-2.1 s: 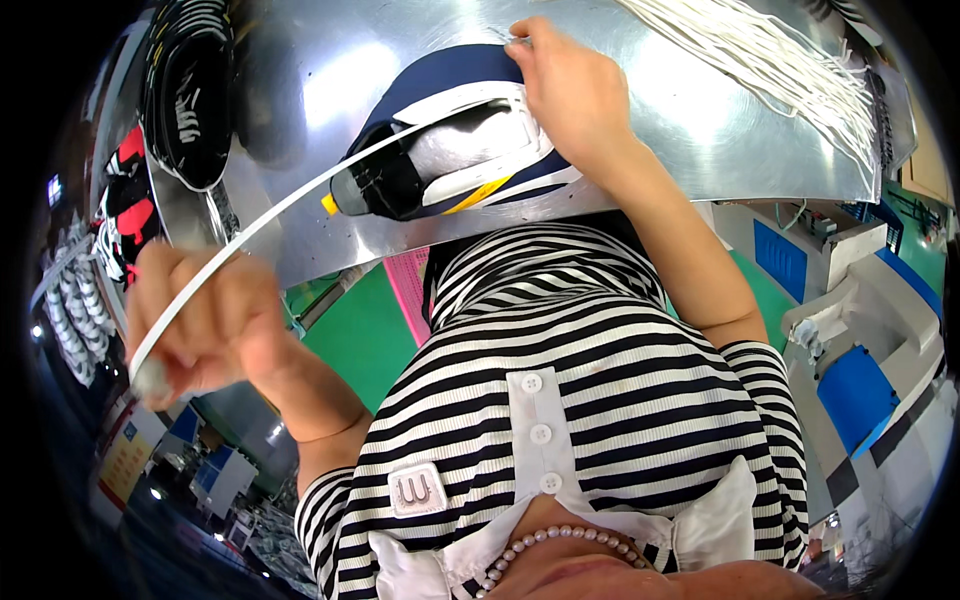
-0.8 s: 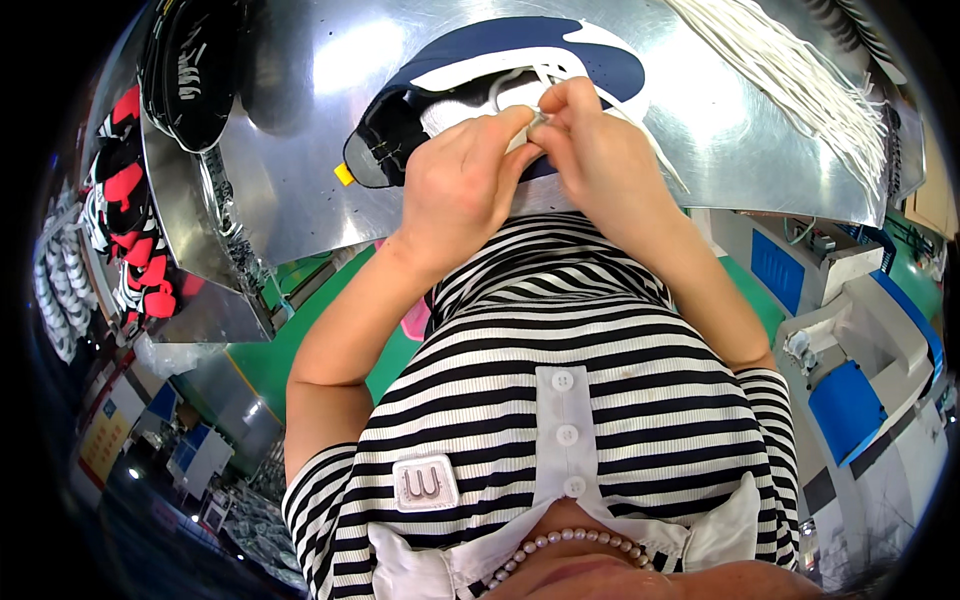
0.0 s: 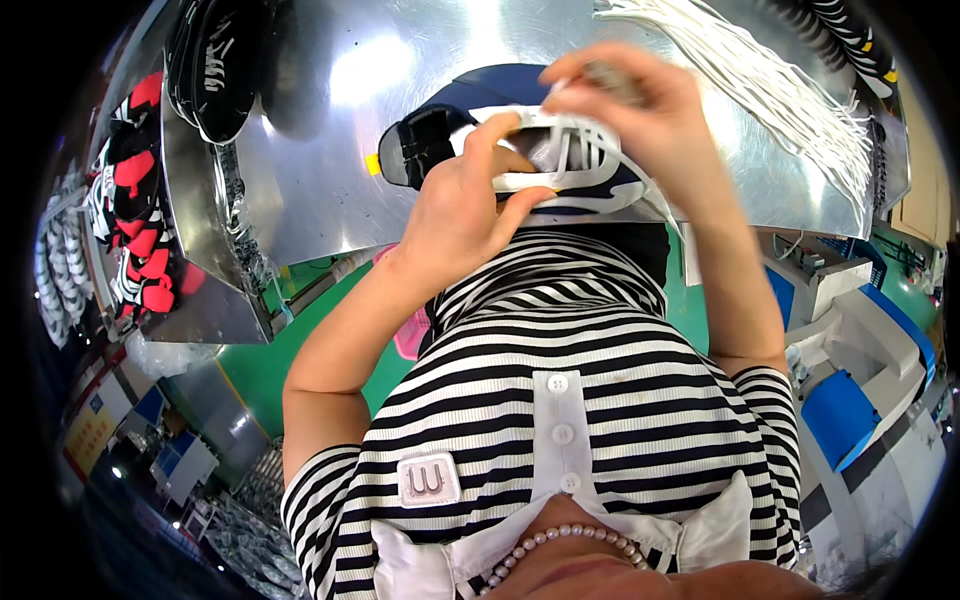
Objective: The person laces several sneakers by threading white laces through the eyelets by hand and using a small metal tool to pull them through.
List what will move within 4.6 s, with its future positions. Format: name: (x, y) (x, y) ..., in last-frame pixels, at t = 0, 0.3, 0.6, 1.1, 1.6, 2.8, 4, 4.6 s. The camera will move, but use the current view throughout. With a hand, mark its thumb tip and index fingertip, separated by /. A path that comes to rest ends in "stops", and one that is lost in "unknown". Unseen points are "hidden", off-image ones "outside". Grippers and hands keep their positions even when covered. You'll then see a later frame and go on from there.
navy, white and yellow sneaker upper: (518, 138) (494, 153) (499, 147) (516, 144) (526, 135) (504, 70) (506, 92) (505, 91)
white shoelace: (578, 147) (554, 164) (547, 164) (545, 172) (581, 146) (577, 85) stops
small metal lacing hook with wrapped handle: (612, 81) (557, 104) (592, 141) (616, 147) (637, 153) (627, 114) (630, 63) (622, 114)
left hand: (541, 195)/(511, 119) (522, 144)/(483, 105) (516, 146)/(486, 108) (518, 161)/(501, 110) (523, 124)/(493, 81) (561, 135)/(550, 113) (555, 127)/(538, 97) (558, 123)/(529, 99)
right hand: (559, 92)/(552, 79) (521, 126)/(519, 120) (570, 137)/(576, 119) (550, 151)/(558, 135) (617, 161)/(638, 137) (591, 116)/(582, 112) (583, 62)/(573, 45) (619, 123)/(625, 112)

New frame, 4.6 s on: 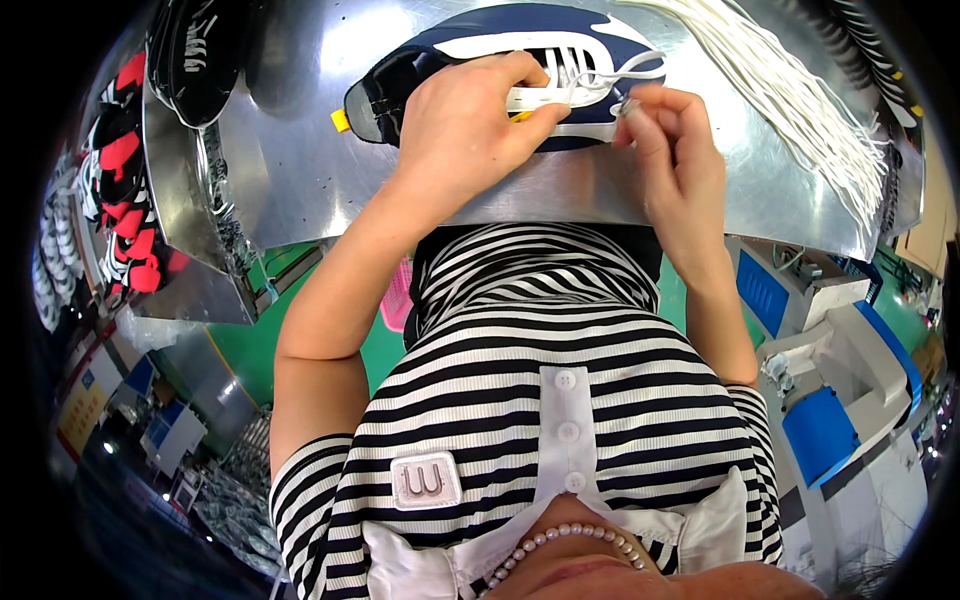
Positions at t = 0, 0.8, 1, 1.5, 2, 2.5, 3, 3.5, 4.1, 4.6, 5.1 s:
navy, white and yellow sneaker upper: (502, 75) (510, 87) (517, 98) (498, 104) (500, 113) (483, 113) (488, 121) (489, 122) (495, 123) (501, 119) (504, 121)
white shoelace: (578, 70) (577, 101) (582, 106) (538, 140) (569, 129) (537, 114) (551, 132) (556, 135) (535, 153) (543, 131) (527, 135)
small metal lacing hook with wrapped handle: (630, 109) (599, 140) hidden hidden hidden (572, 58) (572, 74) (576, 86) (581, 91) (585, 94) (556, 131)
left hand: (559, 113)/(529, 85) (559, 139)/(538, 119) (561, 151)/(548, 135) (523, 156)/(520, 156) (532, 169)/(514, 138) (508, 97)/(476, 64) (528, 118)/(493, 79) (533, 120)/(496, 81) (507, 129)/(505, 84) (515, 111)/(485, 50) (515, 134)/(503, 70)
right hand: (626, 119)/(634, 107) (597, 143)/(611, 142) (576, 141)/(597, 134) (562, 122)/(562, 103) outside (535, 73)/(531, 63) (537, 93)/(534, 84) (576, 102)/(577, 84) (536, 117)/(545, 99) (565, 97)/(571, 79) (549, 136)/(528, 120)

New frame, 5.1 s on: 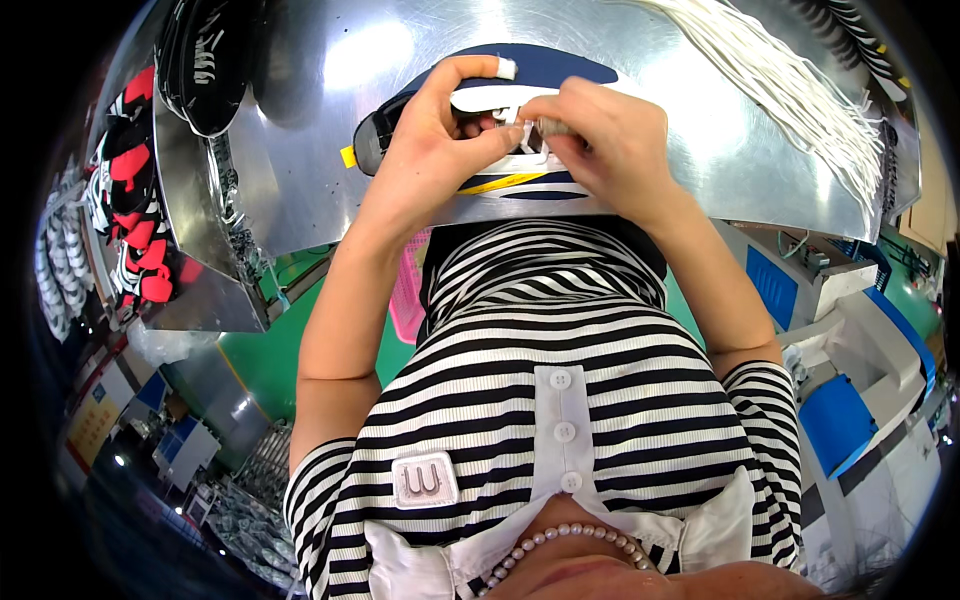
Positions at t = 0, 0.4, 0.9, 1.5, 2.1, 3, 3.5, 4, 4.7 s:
navy, white and yellow sneaker upper: (502, 120) (517, 107) (495, 112) (495, 111) (494, 113) (488, 114) (495, 132) (504, 126) (397, 127)
white shoelace: (525, 132) (554, 112) (538, 113) (525, 105) (530, 102) (527, 101) (541, 136) (527, 121) (485, 122)
small metal lacing hook with wrapped handle: (552, 126) (564, 173) (579, 161) (579, 123) (572, 163) (560, 155) (588, 92) (566, 94) (521, 79)
left hand: (513, 131)/(499, 72) (522, 76)/(501, 49) (497, 172)/(494, 145) (519, 158)/(504, 130) (530, 153)/(500, 127) (514, 156)/(507, 131) (533, 186)/(530, 161) (522, 134)/(502, 99) (393, 175)/(386, 133)
right hand: (546, 132)/(525, 117) (530, 195)/(518, 177) (536, 161)/(540, 161) (534, 120)/(534, 119) (565, 171)/(577, 167) (557, 162)/(570, 160) (556, 103)/(556, 82) (551, 107)/(550, 94) (496, 95)/(495, 98)

